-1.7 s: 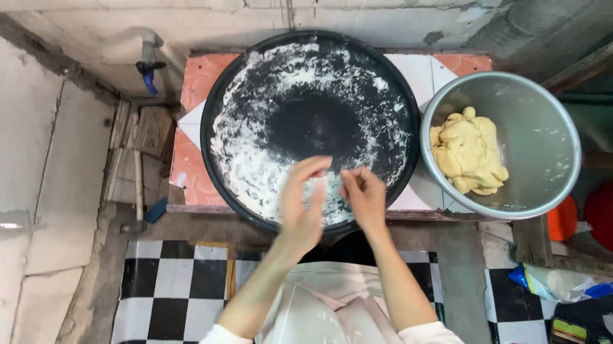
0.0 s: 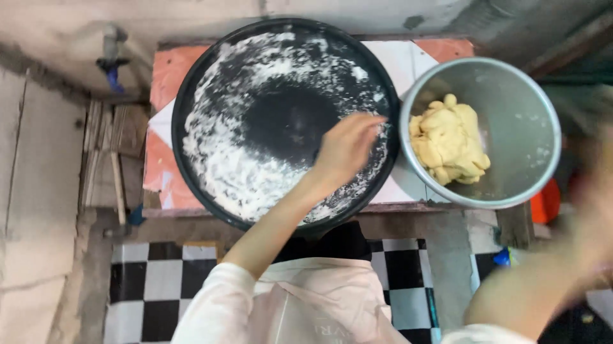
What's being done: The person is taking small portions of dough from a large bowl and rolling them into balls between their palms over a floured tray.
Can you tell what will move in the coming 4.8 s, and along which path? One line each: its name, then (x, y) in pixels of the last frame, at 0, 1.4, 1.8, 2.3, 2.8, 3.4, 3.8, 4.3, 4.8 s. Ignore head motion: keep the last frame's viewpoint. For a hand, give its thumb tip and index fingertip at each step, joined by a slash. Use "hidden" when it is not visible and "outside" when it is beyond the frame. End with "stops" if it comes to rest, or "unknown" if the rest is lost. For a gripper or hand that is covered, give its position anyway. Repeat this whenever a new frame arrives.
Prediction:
small piece of yellow dough: hidden hidden hidden hidden hidden hidden (440, 96) (448, 108) (445, 99)
left hand: (380, 132)/(386, 121) (426, 165)/(457, 130) (419, 157)/(442, 119) (420, 153)/(429, 126) (435, 145)/(447, 124) (436, 140)/(446, 122) (442, 104)/(451, 86) (455, 121)/(460, 102) (453, 116)/(457, 87)
right hand: (516, 109)/(522, 85) (501, 129)/(534, 92) (484, 131)/(499, 102) (438, 140)/(439, 109) (454, 139)/(437, 126) (426, 151)/(440, 115) (428, 149)/(439, 119) (431, 132)/(434, 121) (440, 124)/(441, 107)

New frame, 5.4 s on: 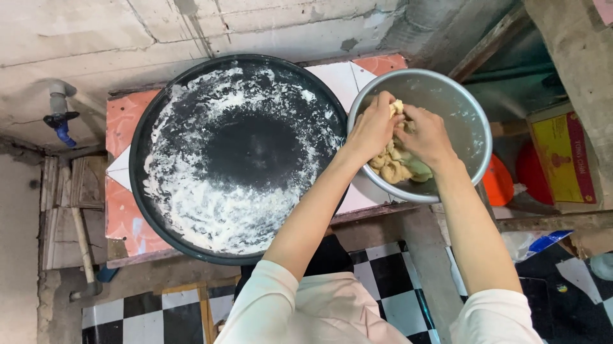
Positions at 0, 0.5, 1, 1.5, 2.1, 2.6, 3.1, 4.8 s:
small piece of yellow dough: (395, 108) (366, 101) (255, 158) hidden hidden (263, 170) (267, 149) (255, 169)
left hand: (400, 117)/(394, 104) (378, 98)/(380, 98) (267, 145)/(270, 142) (231, 158)/(242, 177) (212, 161)/(231, 182) (206, 168)/(254, 146) (236, 163)/(249, 157) (262, 166)/(253, 150)
right hand: (394, 129)/(401, 122) (401, 123)/(391, 115) (404, 118)/(395, 109) (384, 174)/(371, 153) (289, 254)/(285, 245) (261, 192)/(261, 157) (269, 143)/(258, 149) unknown

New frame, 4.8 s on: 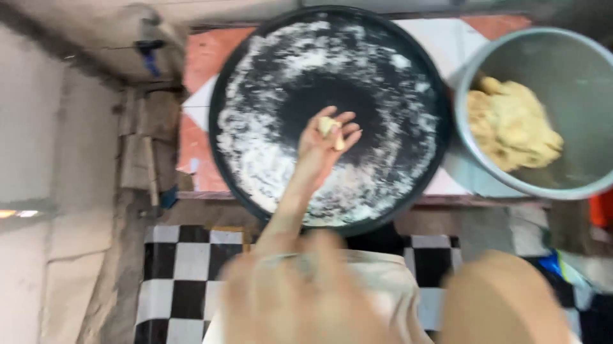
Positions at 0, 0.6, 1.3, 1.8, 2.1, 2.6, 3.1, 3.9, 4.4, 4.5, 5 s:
small piece of yellow dough: (330, 132) (328, 126) (349, 139) (350, 136) (354, 152) (333, 136) (333, 145) (338, 151) (358, 158) (357, 155) (330, 149)
left hand: (338, 130)/(332, 111) (319, 106)/(327, 112) (312, 109)/(334, 100) (336, 117)/(342, 104) (371, 144)/(373, 119) (319, 111)/(333, 147) (291, 119)/(324, 106) (321, 109)/(339, 100) (367, 150)/(379, 130) (368, 153)/(375, 132) (314, 126)/(333, 160)

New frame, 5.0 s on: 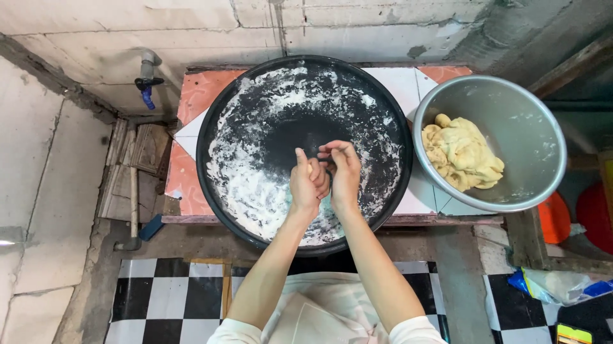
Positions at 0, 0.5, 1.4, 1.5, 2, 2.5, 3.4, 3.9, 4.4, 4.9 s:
small piece of yellow dough: (310, 169) hidden hidden hidden (318, 164) (309, 166) (328, 164) (329, 180) hidden hidden
left hand: (296, 149)/(313, 179) (317, 157)/(305, 138) (298, 139)/(312, 125) (315, 144)/(330, 127) (320, 155)/(328, 160) (317, 156)/(300, 137) (308, 148)/(317, 134) (337, 173)/(344, 164) (301, 160)/(311, 174) (307, 175)/(308, 135)
right hand: (335, 151)/(328, 146) (322, 159)/(318, 141) (336, 136)/(331, 122) (351, 131)/(346, 115) (352, 150)/(345, 144) (328, 166)/(325, 145) (318, 165)/(330, 130) (375, 146)/(367, 141) (336, 145)/(335, 124) (311, 187)/(329, 127)

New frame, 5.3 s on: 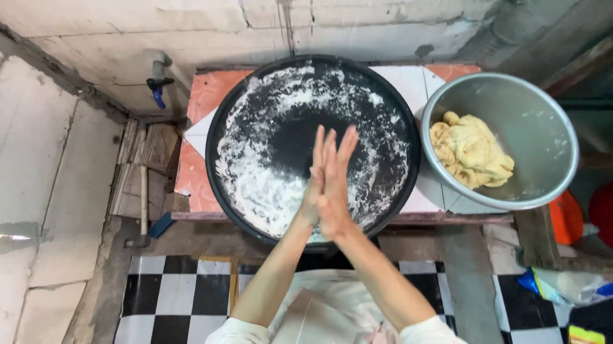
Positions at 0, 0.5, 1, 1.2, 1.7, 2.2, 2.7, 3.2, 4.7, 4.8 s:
small piece of yellow dough: hidden hidden (327, 176) (334, 168) (322, 172) (322, 181) (314, 174) (316, 163) (320, 156) (313, 156)
left hand: (322, 176)/(319, 117) (319, 172)/(328, 115) (331, 185)/(324, 117) (340, 185)/(323, 118) (338, 171)/(335, 123) (325, 174)/(329, 106) (311, 157)/(328, 113) (309, 149)/(316, 142) (328, 160)/(335, 146) (319, 157)/(329, 147)
right hand: (341, 161)/(345, 129) (329, 187)/(343, 125) (350, 146)/(358, 109) (349, 145)/(352, 112) (327, 167)/(338, 133) (337, 177)/(340, 139) (311, 191)/(334, 144) (341, 158)/(323, 148) (326, 169)/(318, 182) (320, 176)/(311, 175)

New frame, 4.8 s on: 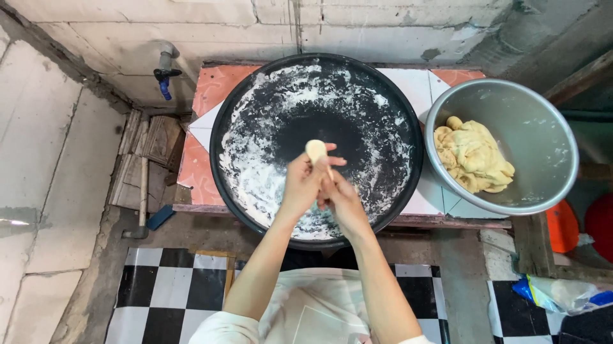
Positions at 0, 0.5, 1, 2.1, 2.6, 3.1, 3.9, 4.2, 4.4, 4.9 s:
small piece of yellow dough: (319, 156) (320, 172) (319, 172) (324, 171) hidden hidden hidden hidden (220, 254) (338, 131)
left hand: (326, 157)/(336, 147) (303, 140)/(324, 143) (303, 142)/(325, 138) (325, 158)/(328, 144) (264, 176)/(263, 180) (227, 220)/(245, 227) (249, 208)/(264, 217) (242, 215)/(259, 223) (224, 243)/(215, 237) (304, 135)/(331, 116)
right hand: (324, 177)/(316, 175) (323, 202)/(338, 166) (323, 205)/(322, 186) (341, 184)/(341, 179) (382, 203)/(401, 201) (424, 214)/(426, 226) (428, 210)/(421, 216) (429, 211)/(421, 214) (428, 237)/(441, 243) (326, 139)/(341, 114)

